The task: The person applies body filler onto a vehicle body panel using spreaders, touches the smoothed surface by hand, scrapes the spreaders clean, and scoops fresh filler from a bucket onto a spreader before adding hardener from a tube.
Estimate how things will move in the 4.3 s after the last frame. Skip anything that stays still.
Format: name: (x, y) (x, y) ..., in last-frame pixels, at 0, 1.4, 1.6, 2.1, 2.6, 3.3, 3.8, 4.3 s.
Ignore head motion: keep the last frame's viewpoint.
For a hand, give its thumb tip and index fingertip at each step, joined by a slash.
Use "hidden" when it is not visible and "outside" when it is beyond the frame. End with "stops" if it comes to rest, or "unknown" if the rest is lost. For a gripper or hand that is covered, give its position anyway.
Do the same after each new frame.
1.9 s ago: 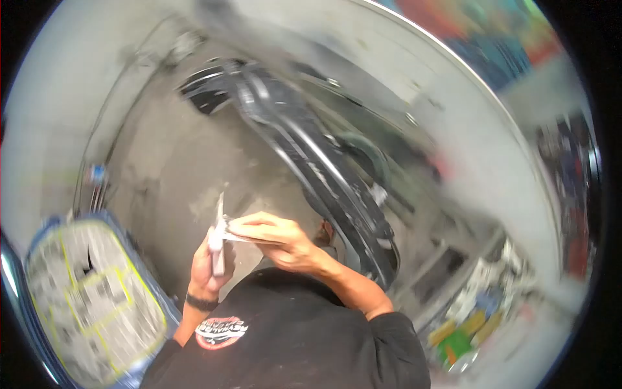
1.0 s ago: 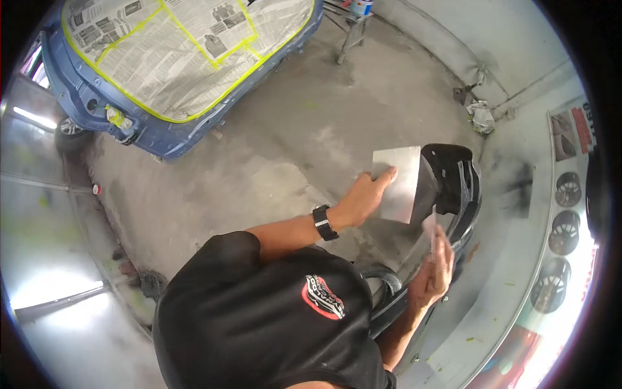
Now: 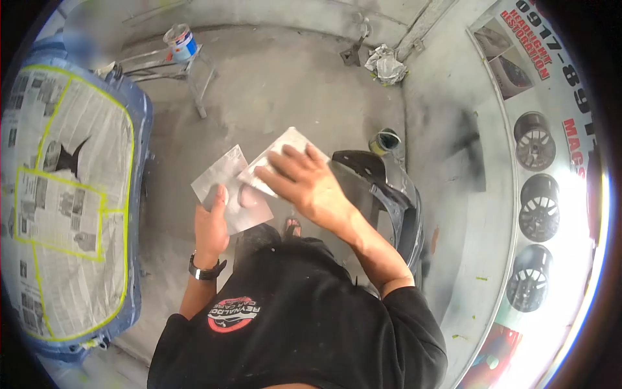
metal filler spreader: (231, 190) outside outside outside outside outside (107, 4) (77, 42)
metal filler spreader: (284, 160) outside outside outside outside outside (102, 2) (72, 48)
left hand: (215, 186)/(227, 185) outside outside outside outside outside (104, 5)/(104, 8) (75, 42)/(75, 47)
right hand: (285, 193)/(264, 169) outside outside outside outside outside outside/(101, 2) (82, 36)/(78, 43)

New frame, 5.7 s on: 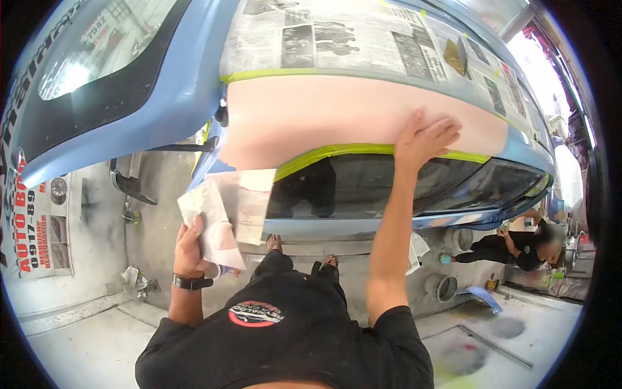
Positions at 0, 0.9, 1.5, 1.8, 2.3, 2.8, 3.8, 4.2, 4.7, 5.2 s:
metal filler spreader: (212, 224) (162, 233) (186, 264) (253, 295) (269, 314) (237, 319) (288, 319) (284, 324) (280, 321) (287, 318)
metal filler spreader: (243, 202) (181, 211) (195, 235) (258, 261) (269, 279) (229, 292) (281, 288) (272, 298) (269, 293) (282, 286)
left hand: (198, 218)/(205, 204) (147, 230)/(157, 220) (170, 266)/(179, 252) (235, 299)/(240, 285) (255, 322)/(260, 307) (227, 330)/(227, 314) (276, 330)/(276, 315) (274, 336)/(272, 322) (269, 333)/(269, 316) (274, 328)/(275, 313)
right hand: (416, 112)/(453, 121) (250, 150)/(282, 127) (271, 178)/(233, 160) (316, 169)/(278, 147) (387, 171)/(356, 143) (243, 184)/(207, 169) (325, 169)/(292, 141) (293, 202)/(269, 173) (285, 177)/(248, 161) (373, 178)/(345, 150)

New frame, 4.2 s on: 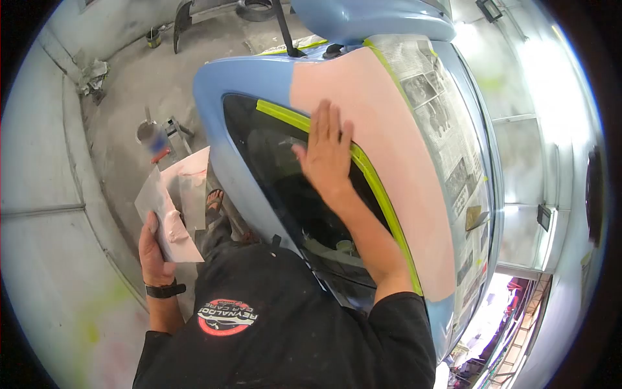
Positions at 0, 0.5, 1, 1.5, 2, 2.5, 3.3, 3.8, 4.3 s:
metal filler spreader: (167, 217) (168, 209) (180, 214) (171, 193) (200, 198) (174, 202) (186, 201) (186, 197) (186, 210)
metal filler spreader: (188, 185) (192, 177) (212, 184) (203, 165) (242, 176) (205, 176) (223, 178) (223, 174) (221, 184)
left hand: (147, 216)/(161, 203) (149, 206)/(165, 195) (160, 206)/(176, 197) (152, 184)/(171, 177) (185, 186)/(204, 180) (158, 194)/(174, 186) (169, 194)/(186, 186) (168, 188)/(186, 181) (170, 201)/(187, 192)
right hand: (295, 149)/(314, 112) (320, 126)/(322, 86) (362, 203)/(375, 164) (296, 100)/(306, 62) (369, 220)/(392, 192) (314, 140)/(326, 100) (348, 178)/(347, 132) (330, 139)/(341, 95) (337, 144)/(349, 104)

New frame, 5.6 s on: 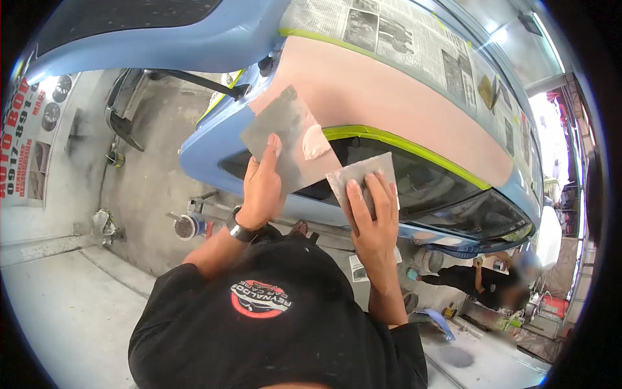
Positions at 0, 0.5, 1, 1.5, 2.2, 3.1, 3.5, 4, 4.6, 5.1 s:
metal filler spreader: (290, 141) (291, 144) (213, 161) (210, 163) (209, 162) (205, 162) (209, 157) (208, 160) (210, 159) (247, 150)
metal filler spreader: (364, 187) (332, 189) (344, 123) (329, 141) (322, 118) (313, 96) (304, 125) (316, 97) (310, 136) (320, 160)
left hand: (276, 150)/(278, 139) (272, 141)/(283, 135) (187, 157)/(202, 148) (186, 158)/(203, 150) (187, 156)/(203, 149) (184, 156)/(200, 150) (188, 152)/(202, 147) (186, 154)/(202, 149) (190, 152)/(205, 147) (230, 138)/(246, 131)
right hand: (351, 208)/(350, 185) (324, 214)/(308, 193) (329, 136)/(327, 103) (317, 150)/(316, 119) (303, 130)/(304, 102) (298, 104)/(297, 76) (289, 133)/(287, 106) (301, 107)/(299, 78) (300, 146)/(291, 120) (320, 188)/(322, 142)

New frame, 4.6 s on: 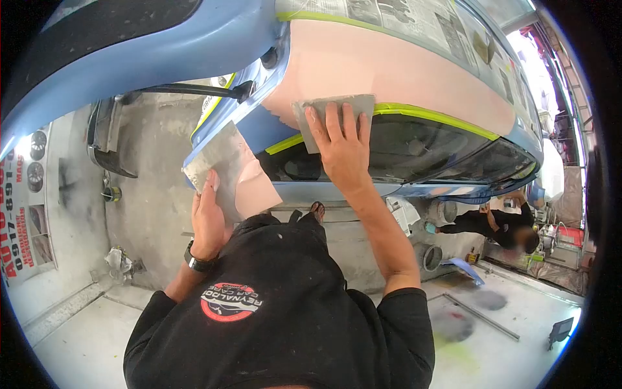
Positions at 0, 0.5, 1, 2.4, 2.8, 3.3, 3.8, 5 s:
metal filler spreader: (232, 173) (278, 155) (320, 126) (260, 160) (261, 164) (259, 167) (265, 163) (263, 163)
metal filler spreader: (335, 123) (378, 154) (406, 154) (390, 101) (378, 115) (378, 82) (367, 125) (362, 123)
left hand: (208, 173)/(221, 162) (258, 147)/(270, 133) (298, 127)/(311, 121) (229, 160)/(245, 149) (230, 162)/(246, 152) (228, 166)/(240, 157) (235, 160)/(248, 152) (233, 164)/(245, 155)
right hand: (326, 135)/(312, 110) (379, 182)/(382, 136) (403, 181)/(404, 144) (382, 113)/(377, 81) (369, 122)/(365, 94) (373, 90)/(365, 62) (360, 135)/(351, 108) (354, 133)/(344, 111)

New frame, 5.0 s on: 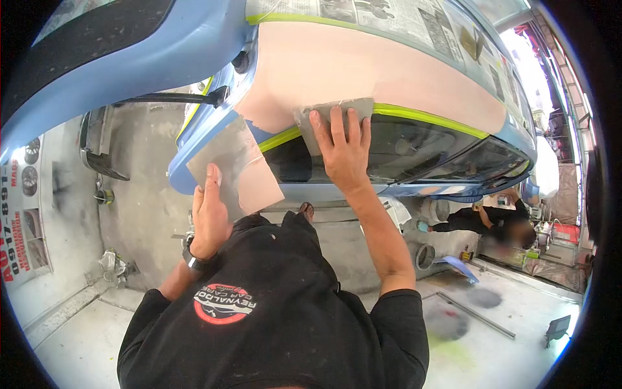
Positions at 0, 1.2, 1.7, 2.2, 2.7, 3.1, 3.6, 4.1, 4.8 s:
metal filler spreader: (235, 169) (257, 143) (197, 185) (194, 185) (194, 192) (195, 192) (199, 193) (200, 192) (205, 190)
metal filler spreader: (335, 125) (301, 182) (304, 91) (292, 120) (287, 79) (294, 133) (297, 88) (314, 123) (298, 103)
left hand: (204, 171)/(218, 161) (241, 147)/(257, 156) (164, 192)/(179, 182) (165, 193)/(185, 186) (169, 198)/(190, 198) (167, 201)/(181, 192) (172, 200)/(190, 199) (172, 199)/(189, 191) (180, 198)/(197, 192)
right hand: (327, 136)/(316, 113) (304, 201)/(281, 177) (294, 109)/(281, 72) (281, 131)/(271, 102) (276, 96)/(265, 65) (283, 145)/(274, 115) (284, 101)/(275, 70) (305, 138)/(291, 105) (288, 116)/(278, 85)

